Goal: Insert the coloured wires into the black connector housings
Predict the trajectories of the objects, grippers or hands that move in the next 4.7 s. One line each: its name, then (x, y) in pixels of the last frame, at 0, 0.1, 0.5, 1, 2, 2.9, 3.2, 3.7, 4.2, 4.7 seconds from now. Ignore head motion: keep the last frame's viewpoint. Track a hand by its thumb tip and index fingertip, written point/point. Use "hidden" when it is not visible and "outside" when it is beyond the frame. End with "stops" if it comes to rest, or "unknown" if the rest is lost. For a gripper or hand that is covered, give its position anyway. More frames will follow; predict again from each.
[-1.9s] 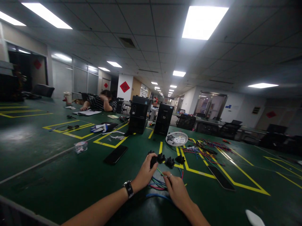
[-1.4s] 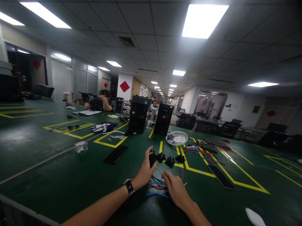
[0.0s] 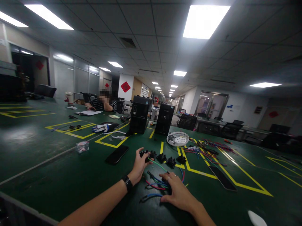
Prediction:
black connector housing: (143, 154) (144, 154) (144, 154) (146, 156) (153, 162) (155, 163) (162, 176) (198, 171) (191, 168) (183, 165)
black connector housing: (153, 155) (153, 155) (153, 155) (153, 155) (153, 155) (153, 155) (153, 155) (153, 152) (159, 154) (160, 154)
short green wire: (159, 166) (160, 166) (160, 167) (160, 171) stops
red wire: (158, 188) (158, 188) (155, 188) (192, 196) (188, 198) stops
blue wire: (154, 195) (154, 195) (154, 195) (158, 207) stops
left hand: (148, 152)/(144, 149) (148, 153)/(144, 149) (149, 153)/(144, 149) (152, 157)/(145, 150) (151, 154)/(153, 153) (155, 154)/(156, 153) (162, 163)/(164, 161) (155, 160)/(161, 152) (159, 160)/(165, 155) (161, 162)/(164, 155)
right hand: (162, 199)/(160, 175) (162, 199)/(160, 182) (162, 201)/(159, 193) (161, 190)/(162, 199) (163, 177)/(157, 166) (167, 173)/(164, 163) (164, 182)/(163, 165) (196, 173)/(196, 166) unknown

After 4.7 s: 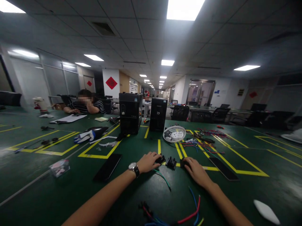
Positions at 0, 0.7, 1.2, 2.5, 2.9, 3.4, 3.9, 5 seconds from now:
black connector housing: (184, 163) (180, 165) (193, 170) stops
black connector housing: (158, 160) (161, 159) (167, 162) (146, 174) (150, 174) (151, 174) (151, 176) (149, 187)
blue wire: (194, 200) (194, 200) (194, 200) (161, 178) (159, 182) (159, 181) (159, 180) (161, 184)
left hand: (160, 166)/(163, 158) (161, 165)/(163, 156) (163, 167)/(165, 159) (148, 173)/(143, 159) (150, 173)/(151, 161) (151, 178)/(152, 163) (154, 181)/(155, 166) (155, 193)/(159, 172)
right hand: (186, 166)/(183, 163) (182, 167)/(179, 161) outside/(152, 205) (158, 178)/(155, 177) (154, 183)/(153, 184) (156, 178)/(158, 181) (157, 177)/(159, 180) (157, 180)/(162, 185)

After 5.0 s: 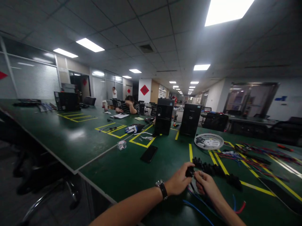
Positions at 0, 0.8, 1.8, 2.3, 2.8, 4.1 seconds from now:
black connector housing: (190, 171) (188, 160) (178, 157) hidden hidden hidden
black connector housing: (198, 163) (198, 163) (198, 163) (201, 168) (182, 152) (185, 164)
red wire: (235, 211) (235, 211) (235, 211) (195, 193) (197, 184) (205, 173)
blue wire: (197, 177) (199, 169) (195, 170) (197, 171) stops
left hand: (193, 180)/(196, 165) (181, 147)/(184, 147) (178, 145)/(179, 147) (203, 172)/(205, 164) (194, 160)/(189, 147) (195, 166)/(187, 158)
right hand: (194, 171)/(198, 179) (199, 169)/(198, 178) (198, 173)/(192, 169) (207, 188)/(207, 190) (210, 185)/(205, 185) (210, 176)/(206, 178)

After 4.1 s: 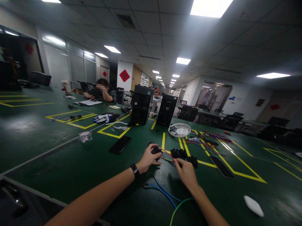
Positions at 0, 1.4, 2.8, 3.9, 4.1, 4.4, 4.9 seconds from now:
black connector housing: (156, 151) (157, 153) (156, 153) (160, 138) (152, 140) (142, 141) (144, 144)
red wire: (172, 158) (170, 164) (169, 162) (166, 158) (168, 164) (163, 165) (166, 168)
blue wire: (166, 191) (166, 191) (166, 191) (166, 191) (166, 191) (166, 191) (163, 183)
left hand: (163, 153)/(157, 146) (158, 153)/(160, 146) (157, 143)/(159, 145) (156, 128)/(159, 132) unknown
right hand: (175, 160)/(172, 162) (171, 164)/(177, 175) (170, 163)/(171, 173) (168, 158)/(167, 161) (168, 163)/(168, 166) (167, 165)/(168, 166) (157, 193)/(158, 186)

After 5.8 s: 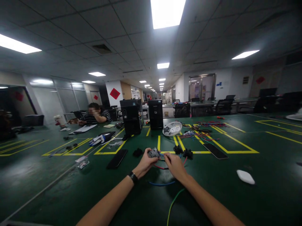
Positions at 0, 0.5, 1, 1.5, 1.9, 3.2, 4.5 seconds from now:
black connector housing: (154, 153) (153, 154) (152, 155) (150, 155) (148, 154) (130, 150) (135, 153)
blue wire: (164, 155) (163, 158) (162, 159) (159, 161) (159, 160) (161, 165) hidden
blue wire: (162, 185) (162, 185) (162, 185) (162, 185) (162, 185) (162, 185) (156, 173)
left hand: (159, 158)/(152, 150) (159, 161)/(155, 148) (156, 156)/(155, 149) (155, 154)/(154, 151) (150, 150)/(149, 146) (132, 141)/(133, 143) (179, 152)/(176, 146)
right hand: (165, 156)/(162, 156) (163, 157)/(159, 156) (163, 158)/(160, 157) (160, 163)/(156, 161) (160, 161)/(157, 164) (164, 163)/(164, 166) (160, 174)/(159, 173)

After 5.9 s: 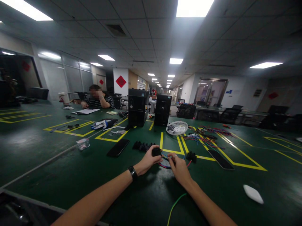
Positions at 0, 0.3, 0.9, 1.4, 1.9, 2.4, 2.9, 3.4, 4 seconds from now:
black connector housing: (191, 157) (191, 157) (191, 157) (191, 157) (191, 157) (191, 156) (159, 153) (149, 149) (154, 151)
black connector housing: (157, 153) (156, 152) (154, 151) (155, 153) (160, 138) (168, 147) stops
blue wire: (167, 158) (167, 159) (165, 159) (165, 158) (158, 171) (161, 174) stops
green-yellow wire: (174, 205) (174, 205) (174, 205) (174, 205) (174, 205) (174, 205) (174, 205) (164, 190) (171, 151)
left hand: (163, 157)/(160, 147) (162, 155)/(160, 148) (160, 151)/(157, 148) (154, 144)/(158, 147) (159, 130)/(161, 133) (170, 136)/(170, 139) (160, 144)/(164, 147) (146, 140)/(152, 143) (150, 144)/(154, 142)
right hand: (170, 157)/(167, 157) (169, 158)/(167, 156) (164, 163)/(161, 161) (166, 158)/(163, 165) (160, 166)/(161, 166) (192, 157)/(192, 150) (170, 161)/(169, 148) (161, 191)/(161, 193) (171, 155)/(169, 151)

